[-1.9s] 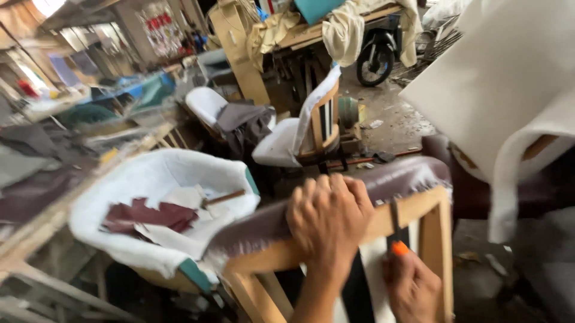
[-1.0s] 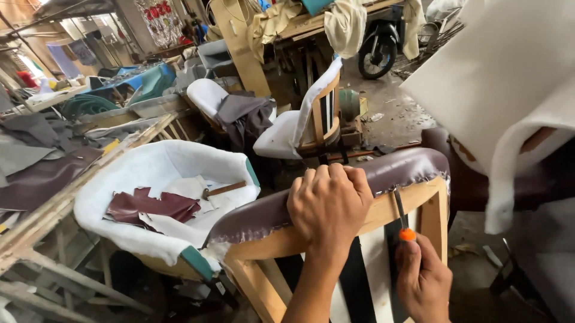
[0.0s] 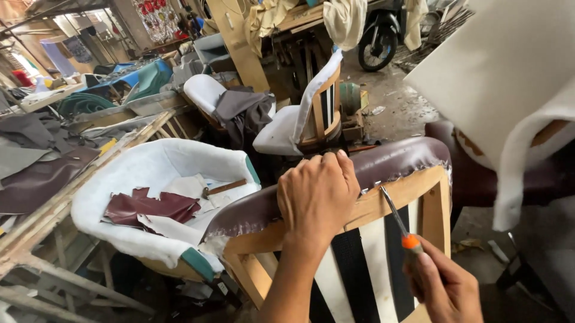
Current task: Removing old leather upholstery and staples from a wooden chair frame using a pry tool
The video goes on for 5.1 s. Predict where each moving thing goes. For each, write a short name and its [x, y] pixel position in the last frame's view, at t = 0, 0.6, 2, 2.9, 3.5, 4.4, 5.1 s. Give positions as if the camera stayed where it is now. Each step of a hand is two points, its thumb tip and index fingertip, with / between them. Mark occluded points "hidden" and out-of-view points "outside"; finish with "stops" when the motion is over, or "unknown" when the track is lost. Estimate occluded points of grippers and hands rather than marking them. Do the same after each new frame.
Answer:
orange-handled pry tool: [411, 243] [420, 238] [394, 238] [402, 241] [401, 241] [403, 250] [445, 273]
left hand: [342, 154]/[335, 180] [336, 156]/[333, 181] [340, 160]/[337, 180] [342, 163]/[337, 184] [343, 165]/[341, 187] [350, 178]/[347, 196] [408, 200]/[395, 176]
right hand: [423, 256]/[410, 235] [422, 244]/[427, 229] [393, 245]/[401, 232] [394, 245]/[393, 246] [409, 239]/[399, 264] [417, 245]/[392, 269] [447, 284]/[444, 256]

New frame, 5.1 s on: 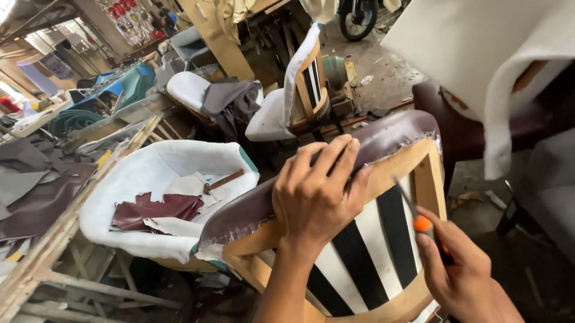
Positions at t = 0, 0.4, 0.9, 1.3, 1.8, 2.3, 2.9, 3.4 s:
orange-handled pry tool: [422, 224] [408, 201] [407, 198] [407, 197] [393, 202] [426, 216] [395, 209] [390, 214]
left hand: [369, 161]/[355, 141] [365, 153]/[352, 132] [362, 153]/[347, 131] [357, 154]/[342, 131] stops
right hand: [424, 234]/[420, 209] [414, 212]/[414, 191] [410, 202]/[413, 194] [412, 200]/[412, 193] [393, 213]/[396, 193] [430, 208]/[406, 230] [407, 206]/[380, 210] [403, 215]/[389, 238]

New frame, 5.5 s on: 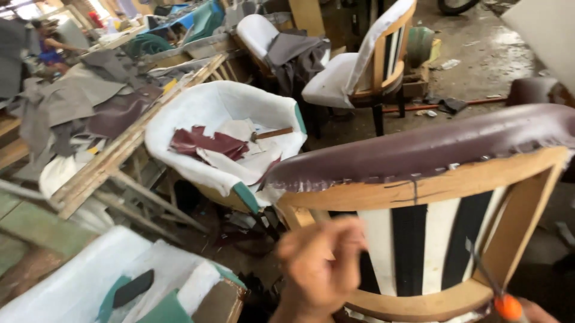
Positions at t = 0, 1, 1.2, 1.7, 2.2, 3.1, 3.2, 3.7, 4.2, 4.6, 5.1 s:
orange-handled pry tool: [506, 303] [489, 246] [483, 249] [456, 217] [456, 214] [468, 222] [464, 223] [470, 234] [467, 233] [462, 229] [461, 226]
left hand: [359, 233]/[368, 235] [410, 125]/[398, 150] [411, 126]/[399, 152] [407, 120]/[400, 144] [405, 123]/[396, 145] [408, 120]/[398, 135] [429, 119]/[410, 118] [464, 160]/[425, 124] [453, 167]/[423, 122] [452, 167]/[423, 115] [449, 167]/[422, 114]
right hand: [509, 308]/[491, 308] [513, 269]/[494, 248] [504, 272]/[483, 254] [467, 223]/[446, 211] [466, 218]/[443, 241] [484, 227]/[453, 247] [478, 231]/[462, 257] [487, 237]/[466, 258] [477, 236]/[472, 263] [467, 228]/[471, 259] [464, 228]/[467, 257]

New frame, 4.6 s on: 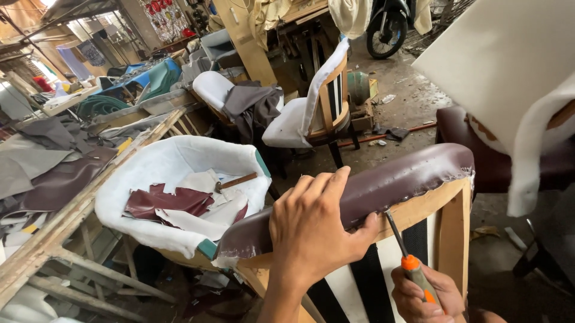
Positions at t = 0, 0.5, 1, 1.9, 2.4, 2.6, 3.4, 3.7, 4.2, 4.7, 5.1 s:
orange-handled pry tool: [410, 262] [408, 259] [387, 246] [407, 260] [403, 249] [405, 259] [396, 236] [404, 263] [408, 259] [407, 254] [392, 259]
left hand: [375, 215]/[346, 170] [373, 214]/[345, 169] [361, 223]/[340, 159] [326, 172]/[326, 197] [321, 179]/[322, 199] [320, 179]/[322, 203] [319, 177]/[319, 196] [328, 176]/[324, 200] [360, 212]/[324, 186] [361, 218]/[327, 188] [368, 225]/[332, 178]
right hand: [414, 261]/[422, 292] [411, 261]/[419, 290] [392, 254]/[384, 243] [422, 266]/[393, 279] [411, 256]/[399, 255] [415, 259]/[409, 287] [399, 246]/[397, 247] [410, 271]/[396, 261] [417, 271]/[403, 250] [412, 266]/[416, 244] [407, 260]/[390, 285]

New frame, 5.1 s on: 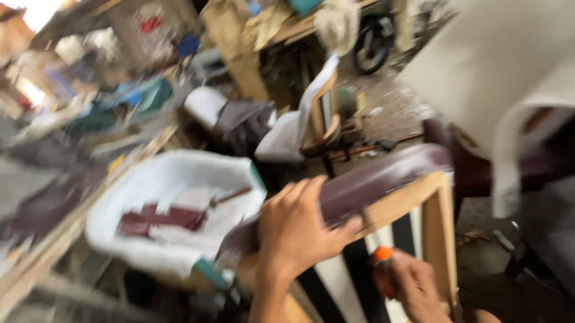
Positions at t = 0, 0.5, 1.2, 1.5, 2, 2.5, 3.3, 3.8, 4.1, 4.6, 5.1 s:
orange-handled pry tool: [383, 255] [375, 238] [455, 245] [381, 264] [367, 266] [383, 277] [378, 256] [377, 256] [372, 265] [386, 246] [391, 244]
left hand: [358, 219]/[324, 179] [354, 215]/[324, 202] [346, 225]/[309, 170] [324, 221]/[304, 182] [285, 195]/[271, 224] [282, 199]/[269, 230] [285, 200]/[269, 231] [286, 199]/[270, 229] [287, 199]/[272, 228] [288, 198]/[275, 226] [287, 195]/[275, 224]
right hand: [396, 254]/[382, 280] [384, 223]/[381, 238] [462, 235]/[428, 265] [393, 275]/[376, 259] [374, 277]/[367, 260] [393, 288]/[370, 282] [387, 267]/[373, 256] [392, 262]/[375, 255] [378, 270]/[353, 275] [383, 259]/[388, 240] [388, 255]/[391, 237]

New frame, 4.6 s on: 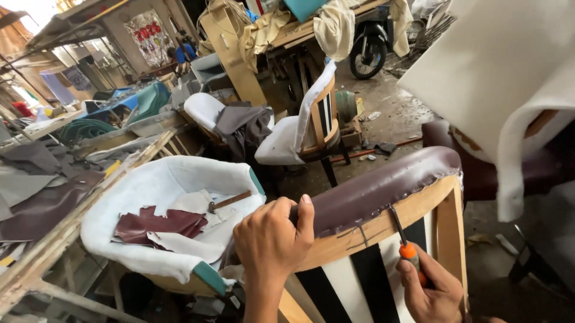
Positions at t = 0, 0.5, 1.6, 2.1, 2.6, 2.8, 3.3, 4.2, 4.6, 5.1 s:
orange-handled pry tool: [407, 250] [413, 249] [397, 273] [407, 269] [401, 270] [406, 271] [402, 278] [400, 261] [401, 261] [384, 267]
left hand: [303, 199]/[288, 230] [302, 196]/[288, 228] [302, 195]/[288, 226] [293, 197]/[292, 217] [294, 201]/[291, 223] [294, 203]/[294, 223] [296, 203]/[291, 218] [319, 211]/[298, 227] [344, 223]/[292, 226] [341, 222]/[291, 226]
right hand: [405, 264]/[409, 243] [411, 261]/[413, 240] [408, 275]/[387, 274] [420, 267]/[393, 286] [411, 267]/[388, 284] [418, 271]/[392, 285] [401, 265]/[399, 296] [406, 274]/[403, 249] [405, 270]/[405, 251] [393, 258]/[373, 285]

